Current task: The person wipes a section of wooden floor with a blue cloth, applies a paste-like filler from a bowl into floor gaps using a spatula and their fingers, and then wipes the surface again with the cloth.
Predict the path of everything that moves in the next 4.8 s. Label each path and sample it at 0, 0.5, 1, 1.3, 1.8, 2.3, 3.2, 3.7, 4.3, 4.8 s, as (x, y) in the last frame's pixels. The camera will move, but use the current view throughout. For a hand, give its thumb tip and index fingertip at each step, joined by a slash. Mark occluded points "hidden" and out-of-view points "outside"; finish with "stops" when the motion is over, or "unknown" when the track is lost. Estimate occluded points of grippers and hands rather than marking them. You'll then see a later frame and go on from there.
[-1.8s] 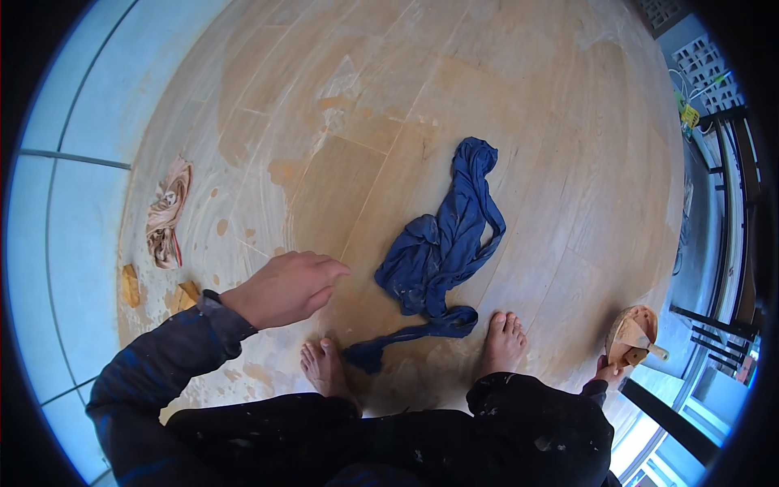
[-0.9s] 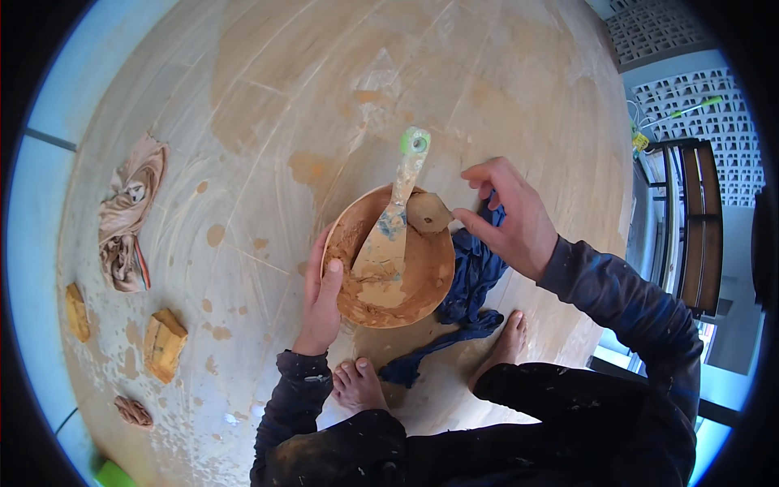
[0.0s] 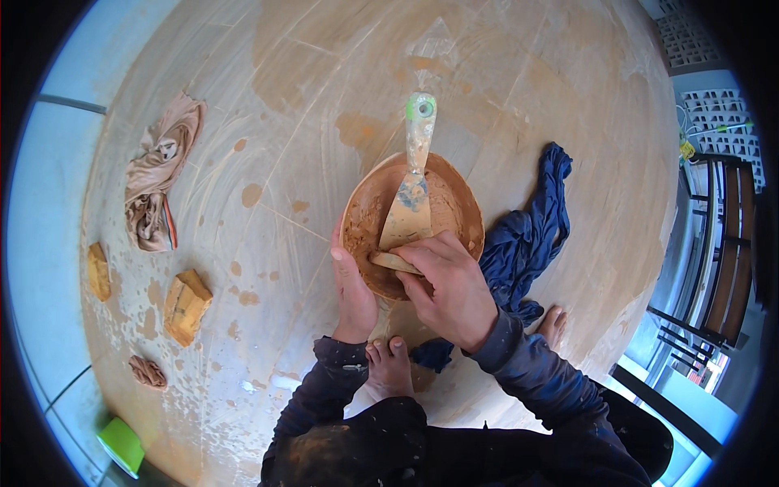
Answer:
round bowl of tan filler with spatula: (411, 225) (393, 220) (305, 221) (309, 222) (302, 217) (299, 218) (279, 218) (286, 216) (286, 219) (280, 222)
small filler-coated sponge piece: (396, 262) (425, 274) (498, 162) (479, 161) (430, 244) (471, 156) (491, 166) (456, 202) (525, 128) (483, 145)
left hand: (327, 248)/(351, 218) (304, 245)/(332, 213) (234, 258)/(251, 232) (238, 257)/(255, 232) (231, 257)/(246, 231) (226, 259)/(241, 232) (210, 264)/(225, 237) (218, 258)/(233, 234) (219, 264)/(233, 240) (229, 262)/(217, 248)
right hand: (406, 276)/(400, 255) (436, 281)/(428, 261) (499, 171)/(499, 156) (483, 174)/(477, 154) (440, 259)/(432, 239) (478, 176)/(472, 158) (498, 183)/(492, 161) (471, 217)/(458, 194) (535, 147)/(519, 129) (487, 164)/(482, 148)

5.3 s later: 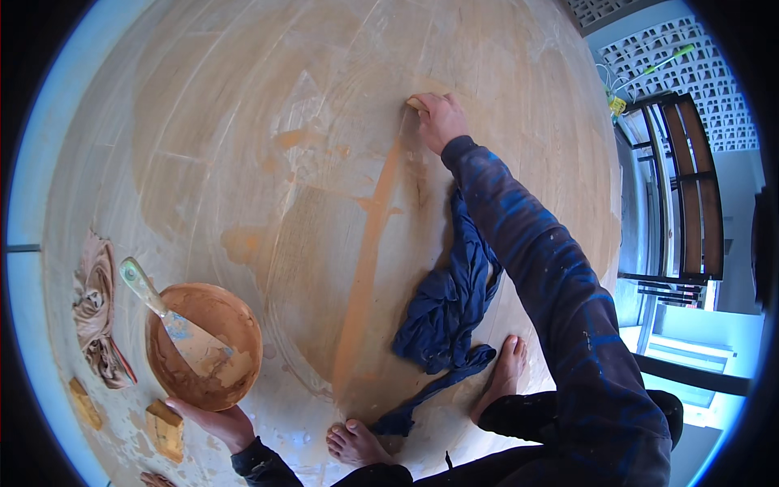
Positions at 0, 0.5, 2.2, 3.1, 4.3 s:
round bowl of tan filler with spatula: (203, 347) (204, 348) (236, 342) hidden (192, 398)
small filler-coated sponge piece: (416, 103) (380, 200) (314, 313) (342, 342) (211, 396)
dark blue cloth: (448, 302) (448, 302) (448, 302) (448, 302) (441, 275)
left hand: (164, 403)/(168, 374) (167, 409)/(170, 382) (192, 402)/(196, 362) unknown
right hand: (427, 113)/(415, 101) (399, 213)/(382, 198) (328, 316)/(305, 284) (371, 352)/(349, 347) (426, 228)/(453, 177)

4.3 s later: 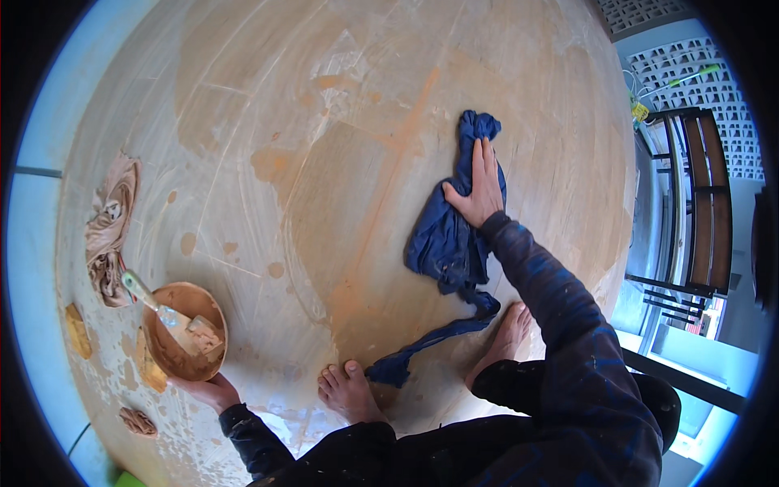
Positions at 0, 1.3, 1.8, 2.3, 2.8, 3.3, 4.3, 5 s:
round bowl of tan filler with spatula: (185, 332) (188, 339) (194, 320) (190, 304) (196, 302) (195, 304) (213, 260) (498, 157)
small filler-coated sponge piece: (203, 331) (207, 346) (212, 326) (209, 310) (216, 312) (214, 321) (232, 275) (502, 182)
dark blue cloth: (453, 235) (388, 308) (444, 203) (419, 244) (443, 212) (447, 199) (405, 337) (429, 339)
left hand: (166, 379)/(170, 357) (184, 375)/(179, 366) (172, 359)/(175, 349) (170, 348)/(173, 339) (169, 342)/(172, 332) (168, 340)/(167, 331) (171, 302)/(174, 287) (425, 297)/(423, 258)
right hand: (445, 185)/(481, 139) (361, 325)/(321, 307) (462, 113)/(473, 105) (397, 203)/(393, 189) (455, 109)/(461, 104) (453, 100)/(458, 94) (347, 329)/(341, 291) (513, 188)/(504, 178)

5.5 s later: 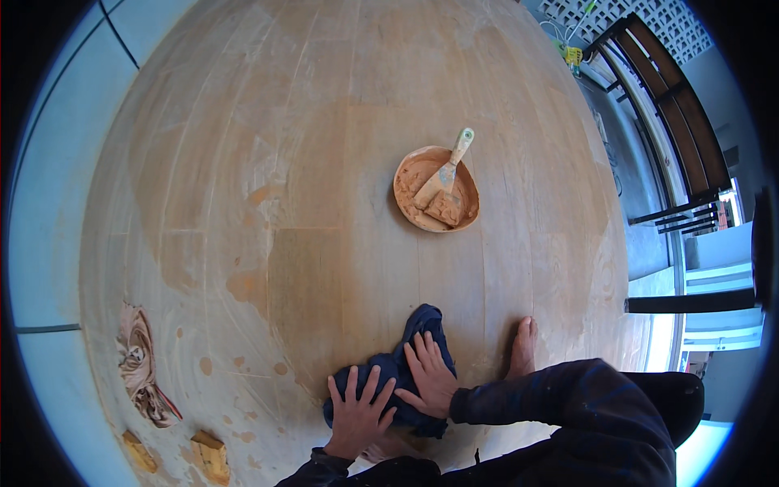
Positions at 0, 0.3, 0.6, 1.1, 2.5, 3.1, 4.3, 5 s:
dark blue cloth: (396, 380) (373, 322) (351, 283) (358, 384) (270, 391) (313, 382) (254, 368) (258, 322)
left hand: (393, 411)/(388, 380) (388, 384)/(373, 350) (374, 321)/(360, 287) (374, 423)/(355, 407) (334, 435)/(321, 415) (350, 437)/(332, 419) (310, 428)/(288, 409) (312, 376)/(294, 348)
right hand: (398, 386)/(409, 339) (348, 266)/(359, 223) (328, 174)/(338, 139) (364, 408)/(339, 382) (261, 393)/(231, 375) (293, 386)/(279, 349) (238, 388)/(219, 366) (264, 318)/(254, 272)

